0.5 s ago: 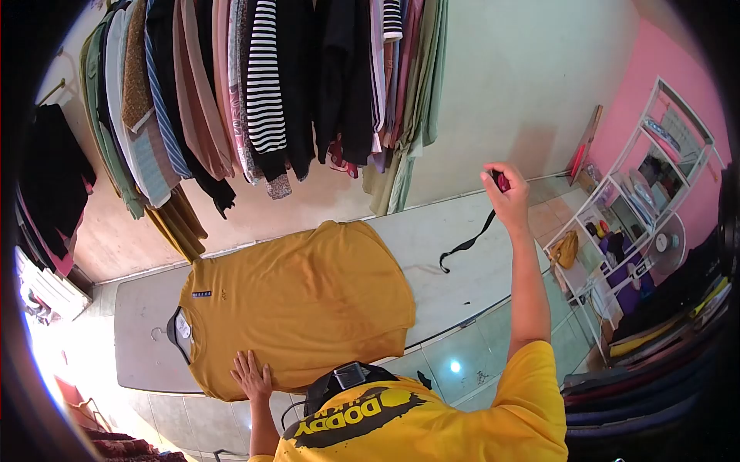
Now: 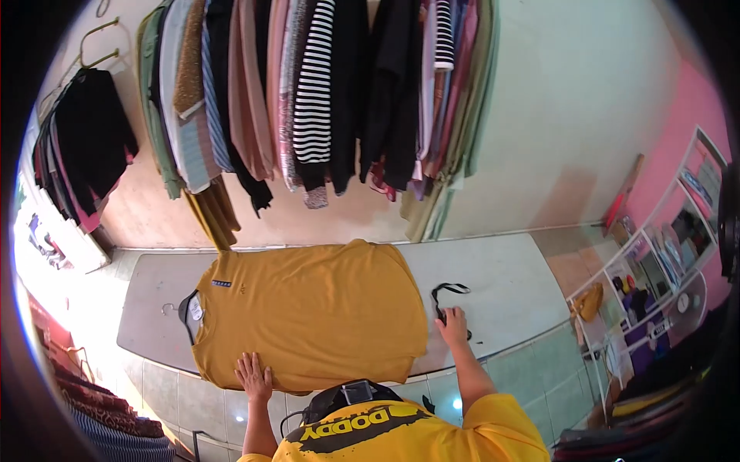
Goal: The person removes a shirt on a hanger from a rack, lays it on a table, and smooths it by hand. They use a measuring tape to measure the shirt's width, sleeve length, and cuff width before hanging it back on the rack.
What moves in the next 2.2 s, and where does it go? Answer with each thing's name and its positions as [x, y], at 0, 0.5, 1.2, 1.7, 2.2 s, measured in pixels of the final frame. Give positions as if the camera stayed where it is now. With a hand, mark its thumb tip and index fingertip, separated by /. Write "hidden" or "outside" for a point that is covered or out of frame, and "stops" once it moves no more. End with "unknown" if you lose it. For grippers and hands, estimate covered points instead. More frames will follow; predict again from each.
mustard yellow shirt on a black hanger: [310, 314] [310, 314] [289, 319] [225, 324] [228, 326]
left hand: [268, 370]/[253, 355] [251, 364]/[244, 353] [195, 329]/[200, 338] [141, 298]/[137, 296] [153, 285]/[143, 272]
right hand: [436, 320]/[445, 310] [416, 322]/[428, 307] [354, 354]/[355, 347] [279, 323]/[296, 300] [234, 280]/[240, 273]

